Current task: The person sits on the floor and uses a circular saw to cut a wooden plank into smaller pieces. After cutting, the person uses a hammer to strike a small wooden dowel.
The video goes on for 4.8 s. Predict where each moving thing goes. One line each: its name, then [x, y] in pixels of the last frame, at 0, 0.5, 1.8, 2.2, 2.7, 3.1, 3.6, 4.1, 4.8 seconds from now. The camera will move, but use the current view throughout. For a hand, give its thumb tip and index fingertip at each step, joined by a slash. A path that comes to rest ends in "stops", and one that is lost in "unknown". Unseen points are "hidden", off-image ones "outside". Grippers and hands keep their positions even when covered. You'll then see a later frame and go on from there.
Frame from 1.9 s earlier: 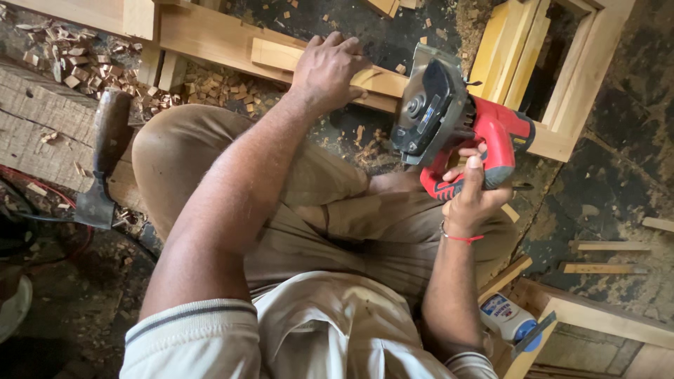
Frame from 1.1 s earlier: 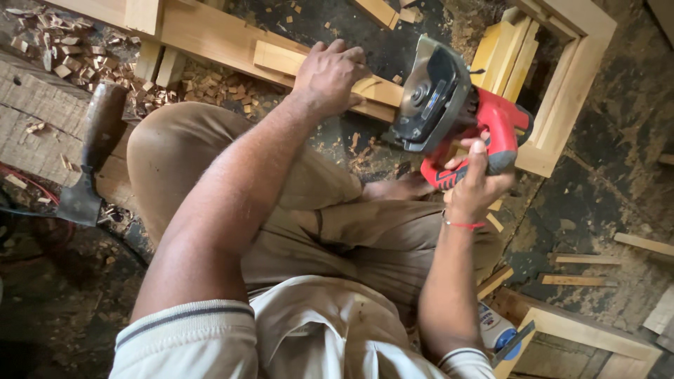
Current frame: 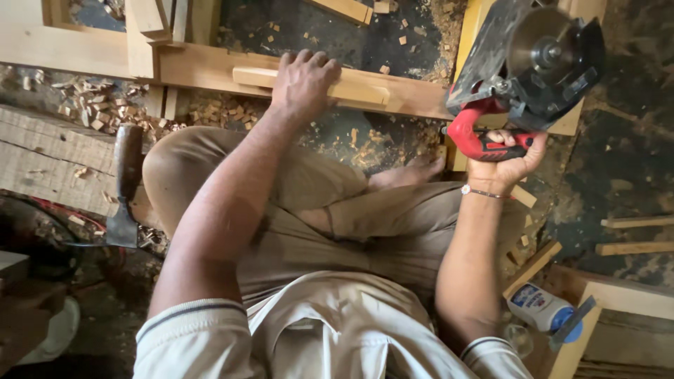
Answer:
red and black circular saw: [521, 79] [521, 81] [524, 84] [525, 85] [527, 81] [474, 108] [425, 126] [420, 123] [418, 120]
short pale wooden strip: [311, 86] [316, 72] [353, 77] [355, 82] [348, 83] [344, 85] [354, 86] stops
left hand: [338, 101]/[336, 72] [272, 52]/[279, 47] [343, 87]/[342, 71] [340, 76]/[321, 81] [320, 107]/[321, 62] [322, 102]/[328, 73] [327, 105]/[333, 75] [326, 97]/[340, 74] [327, 97]/[339, 76]
right hand: [543, 131]/[528, 119] [541, 128]/[526, 122] [544, 131]/[525, 125] [544, 131]/[524, 122] [549, 126]/[532, 119] [515, 146]/[524, 114] [438, 162]/[445, 148] [436, 159]/[447, 146] [435, 157]/[443, 143]

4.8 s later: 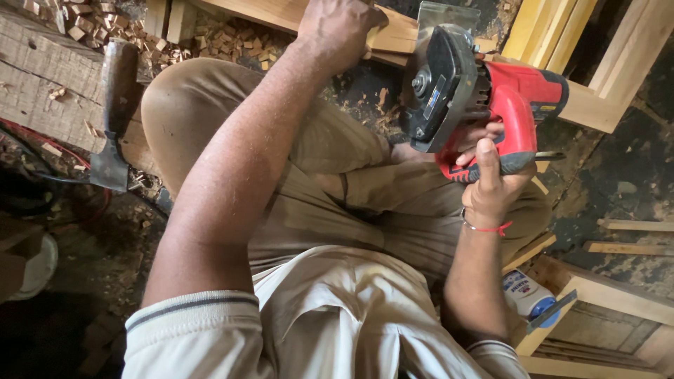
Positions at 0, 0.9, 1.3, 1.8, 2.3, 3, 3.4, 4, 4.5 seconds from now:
red and black circular saw: [477, 95] [479, 87] [479, 82] [482, 77] [480, 100] [479, 85] [487, 82] [490, 89] [489, 101]
left hand: [364, 44]/[384, 18] [367, 48]/[382, 30] [360, 47]/[377, 35] [358, 45]/[376, 35] [356, 33]/[376, 28] [363, 33]/[374, 33] stops
right hand: [487, 143]/[499, 127] [492, 129]/[501, 120] [494, 121]/[503, 109] [498, 114]/[504, 103] [492, 138]/[498, 129] [496, 124]/[503, 114] [500, 118]/[509, 108] [502, 129]/[508, 121] [502, 136]/[509, 127]

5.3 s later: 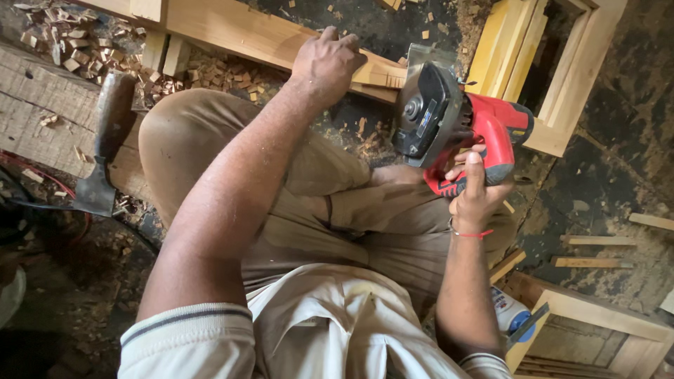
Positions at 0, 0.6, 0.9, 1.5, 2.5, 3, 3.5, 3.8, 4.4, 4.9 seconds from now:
red and black circular saw: [458, 122] [458, 118] [458, 114] [465, 150] [490, 151] [476, 138] [470, 133] [468, 130] [469, 125] [468, 115]
short pale wooden strip: [373, 72] [374, 72] [374, 74] [377, 76] [341, 63] [344, 58] [343, 53] [342, 56] stops
left hand: [344, 68]/[360, 64] [345, 70]/[361, 67] [342, 70]/[359, 67] [347, 85]/[368, 53] [342, 85]/[350, 49] [370, 87]/[375, 52] [371, 80]/[378, 49] [369, 83]/[378, 53] [365, 86]/[375, 53] [364, 87]/[375, 54]
right hand: [473, 155]/[479, 147] [474, 152]/[478, 146] [475, 145]/[481, 139] [487, 183]/[493, 169] [512, 191]/[517, 172] [487, 172]/[495, 157] [477, 170]/[486, 157] [479, 166]/[492, 147] [479, 158]/[491, 140] [481, 152]/[493, 137]

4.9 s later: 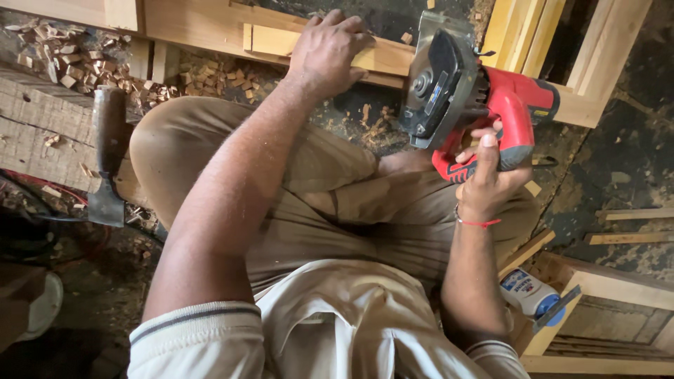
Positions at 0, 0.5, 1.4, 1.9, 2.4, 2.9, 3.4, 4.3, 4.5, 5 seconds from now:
red and black circular saw: [474, 97] [477, 78] [547, 63] [553, 67] [535, 65] [547, 70] [547, 72] [533, 86] [502, 114] [474, 127]
short pale wooden strip: [331, 49] [331, 48] [344, 26] [354, 16] outside stops
short pale wooden strip: hidden hidden hidden hidden hidden outside outside [331, 45] stops
left hand: [363, 76]/[371, 40] [359, 78]/[371, 43] [351, 33]/[363, 12] [359, 25]/[380, 8] outside outside outside [370, 78]/[374, 40] stops
right hand: [490, 136]/[502, 118] [499, 112]/[514, 95] [570, 125]/[553, 107] [562, 128]/[551, 112] [549, 124]/[533, 112] [558, 127]/[545, 113] [557, 127]/[543, 114] [576, 142]/[557, 116] [529, 165]/[542, 136] [480, 169]/[490, 155]

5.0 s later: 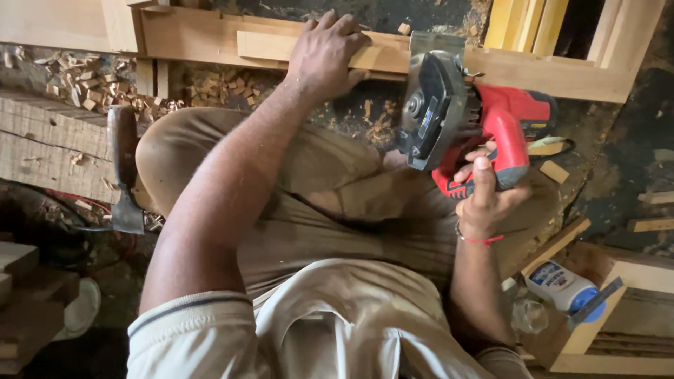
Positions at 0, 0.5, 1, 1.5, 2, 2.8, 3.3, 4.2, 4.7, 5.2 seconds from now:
red and black circular saw: [472, 116] [467, 108] [465, 102] [460, 96] [459, 92] [531, 29] [521, 48] [457, 103] [454, 98] [452, 94]
short pale wooden strip: [324, 52] [326, 53] [326, 53] [324, 56] [326, 56] [323, 82] [331, 49] [316, 51] stops
left hand: [365, 77]/[367, 41] [366, 74]/[366, 42] [365, 78]/[367, 46] [363, 80]/[365, 49] [360, 83]/[366, 56] [348, 45]/outside [343, 72]/[354, 29] [355, 74]/[355, 36] stops
right hand: [481, 158]/[492, 143] [483, 151]/[498, 133] [482, 140]/[496, 121] [482, 136]/[495, 117] [486, 133]/[499, 115] [587, 82]/[564, 71] [568, 101]/[586, 61] [473, 148]/[486, 132] [470, 140]/[485, 118] [469, 136]/[481, 113]

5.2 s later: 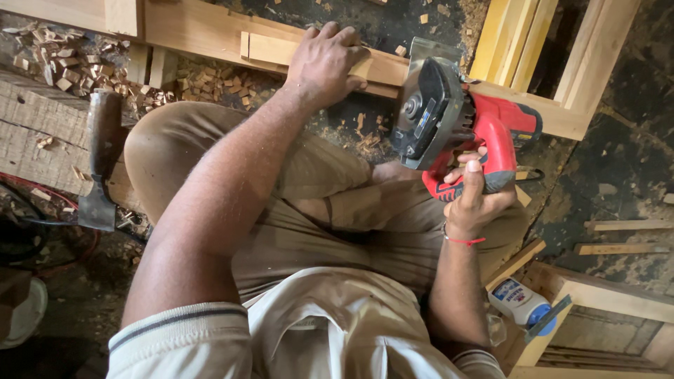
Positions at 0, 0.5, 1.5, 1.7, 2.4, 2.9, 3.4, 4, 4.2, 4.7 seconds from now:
red and black circular saw: [461, 120] [460, 117] [471, 71] [496, 37] [532, 64] [542, 64] [543, 64] [551, 81] [552, 85] [492, 132]
short pale wooden strip: [326, 59] [326, 60] [325, 60] [328, 59] outside outside outside hidden hidden hidden
short pale wooden strip: outside outside outside outside outside outside outside [341, 46] [344, 50] [340, 61]
left hand: [363, 87]/[367, 52] [363, 89]/[368, 53] [362, 90]/[368, 57] [363, 90]/[369, 56] [324, 8]/outside outside outside [342, 75]/[350, 22] [356, 73]/[362, 34] [367, 87]/[373, 49]
right hand: [474, 161]/[485, 141] [472, 157]/[481, 146] [498, 100]/[510, 83] [536, 73]/[536, 61] [557, 126]/[542, 117] [557, 129]/[538, 118] [565, 134]/[547, 111] [569, 152]/[549, 125] [576, 152]/[558, 122] [519, 170]/[522, 144]

